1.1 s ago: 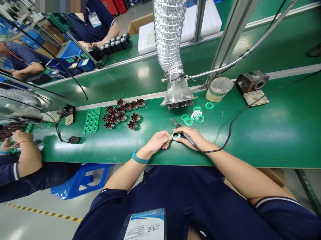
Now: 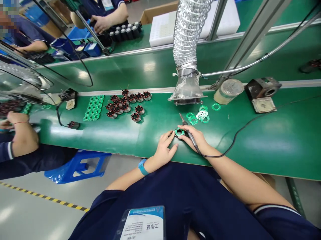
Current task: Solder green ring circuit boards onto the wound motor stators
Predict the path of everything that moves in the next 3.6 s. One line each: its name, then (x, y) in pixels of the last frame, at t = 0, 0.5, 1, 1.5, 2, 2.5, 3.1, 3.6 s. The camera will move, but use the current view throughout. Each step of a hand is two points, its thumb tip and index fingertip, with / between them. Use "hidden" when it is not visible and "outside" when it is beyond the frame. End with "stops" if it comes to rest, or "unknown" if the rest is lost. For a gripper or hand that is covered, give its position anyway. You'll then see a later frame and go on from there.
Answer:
soldering iron: (191, 135) (214, 128) (211, 124) (217, 125) (206, 137) (197, 136) (211, 144) (211, 151)
motor stator with green ring board: (180, 133) (179, 119) (151, 73) (144, 83) stops
bare wound motor stator: (147, 96) (147, 96) (147, 96) (149, 97) (173, 132) (172, 134) (176, 135) (179, 133)
green ring circuit board: (205, 119) (205, 119) (201, 117) (204, 121) (194, 132) (190, 132) stops
left hand: (177, 145)/(176, 133) (179, 131)/(176, 124) (152, 81)/(147, 78) (156, 104)/(151, 100) (175, 143)/(173, 127) (174, 140)/(175, 129) (181, 140)/(181, 130) (183, 139)/(183, 130)
right hand: (179, 137)/(179, 128) (207, 123)/(206, 118) (204, 123)/(204, 118) (207, 122)/(210, 118) (200, 134)/(197, 130) (191, 135)/(188, 131) (205, 150)/(205, 129) (201, 145)/(197, 142)

